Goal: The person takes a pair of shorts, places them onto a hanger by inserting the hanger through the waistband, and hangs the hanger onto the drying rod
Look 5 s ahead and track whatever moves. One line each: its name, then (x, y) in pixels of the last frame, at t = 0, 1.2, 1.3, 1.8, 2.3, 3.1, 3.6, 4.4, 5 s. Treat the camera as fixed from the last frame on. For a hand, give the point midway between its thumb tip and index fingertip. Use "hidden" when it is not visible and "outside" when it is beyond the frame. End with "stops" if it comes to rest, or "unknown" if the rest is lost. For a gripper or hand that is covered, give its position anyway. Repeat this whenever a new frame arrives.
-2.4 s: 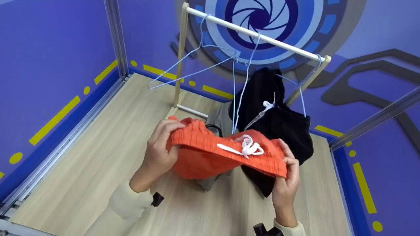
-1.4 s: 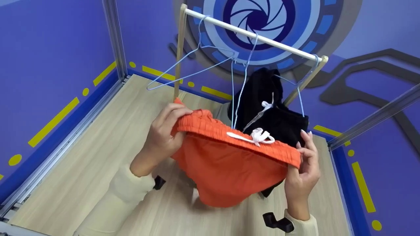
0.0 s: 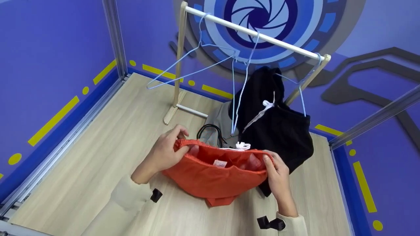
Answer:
orange shorts: (217, 174) (212, 175) (211, 176) (209, 176) (206, 177) stops
left hand: (191, 143) (199, 146) (199, 146) (204, 147) (207, 150) stops
right hand: (264, 159) (250, 167) (249, 168) (240, 174) (237, 170) (240, 152) (242, 137) (240, 127) (236, 127)

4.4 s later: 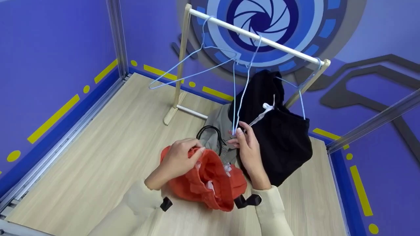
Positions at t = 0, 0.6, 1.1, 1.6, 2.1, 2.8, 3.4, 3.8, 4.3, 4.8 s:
light blue wire hanger: (243, 84) (243, 83) (245, 83) (247, 82) (249, 82) (259, 81) (257, 85) (229, 97) (217, 109) (226, 114)
right hand: (241, 129) (237, 129) (238, 135) (249, 136) (253, 137) (265, 141) (279, 144) (280, 145) (276, 150) (280, 156)

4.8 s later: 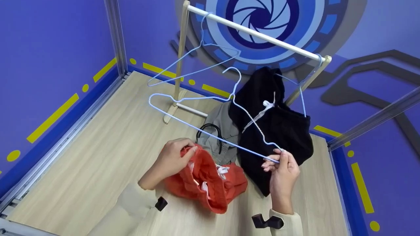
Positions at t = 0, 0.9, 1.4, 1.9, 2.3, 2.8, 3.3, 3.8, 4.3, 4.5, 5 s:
light blue wire hanger: (226, 112) (244, 129) (248, 136) (249, 140) (244, 145) (233, 149) (223, 150) (214, 153) (209, 155) stops
left hand: (199, 151) (188, 143) (182, 139) (182, 138) (182, 138) (186, 140) (192, 143) (198, 145) (201, 147) (204, 151) (206, 157)
right hand: (281, 154) (296, 170) (303, 177) (309, 179) (311, 180) (305, 181) (301, 178) (294, 178) (288, 178) (289, 178) (289, 174)

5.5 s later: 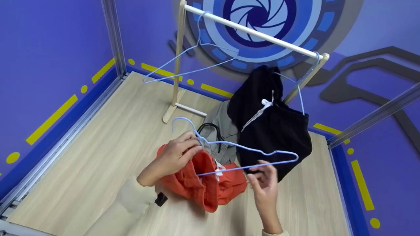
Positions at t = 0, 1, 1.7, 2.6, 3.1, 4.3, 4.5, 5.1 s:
orange shorts: (201, 178) (201, 176) (206, 178) (212, 180) (210, 182) (217, 184) (217, 184) (208, 184)
light blue wire hanger: (207, 153) (207, 147) (207, 147) (211, 155) (203, 161) (202, 165) stops
left hand: (204, 151) (202, 148) (200, 148) (204, 158) (207, 159) (204, 163) stops
right hand: (256, 171) (227, 187) (251, 177) (264, 161) (256, 164) (277, 165) (275, 165) (261, 168)

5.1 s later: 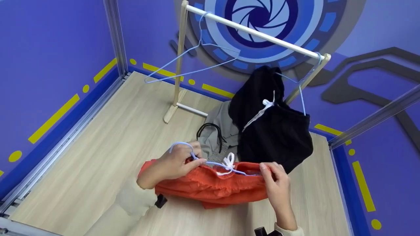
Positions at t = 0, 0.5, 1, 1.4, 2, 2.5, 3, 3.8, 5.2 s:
orange shorts: (209, 184) (202, 182) (198, 182) (197, 182) (195, 182) (194, 181) (200, 179) (205, 177) (212, 175)
light blue wire hanger: (203, 167) (203, 169) (203, 169) (204, 169) (201, 167) (203, 169) (212, 162) (226, 158) (245, 155)
left hand: (205, 165) (207, 166) (209, 166) (210, 166) (207, 162) (207, 164) (208, 161) (200, 155) (179, 157)
right hand: (262, 168) (250, 169) (241, 169) (236, 169) (239, 175) (232, 177) (244, 170) (258, 168) (276, 168)

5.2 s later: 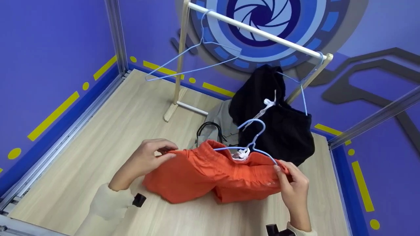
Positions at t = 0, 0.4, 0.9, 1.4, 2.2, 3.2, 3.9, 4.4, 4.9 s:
orange shorts: (213, 174) (211, 174) (220, 170) (219, 169) (223, 176) (222, 176) (226, 175) (224, 176) (219, 178)
light blue wire hanger: (246, 154) (248, 154) (264, 151) (259, 150) (243, 156) (233, 151) (231, 145) (233, 146) (233, 153)
left hand: (180, 156) (174, 159) (164, 154) (167, 154) (193, 154) (183, 156) (179, 153) (180, 154) (182, 157)
right hand: (277, 167) (279, 167) (291, 167) (287, 168) (274, 169) (287, 171) (296, 178) (291, 176) (277, 179)

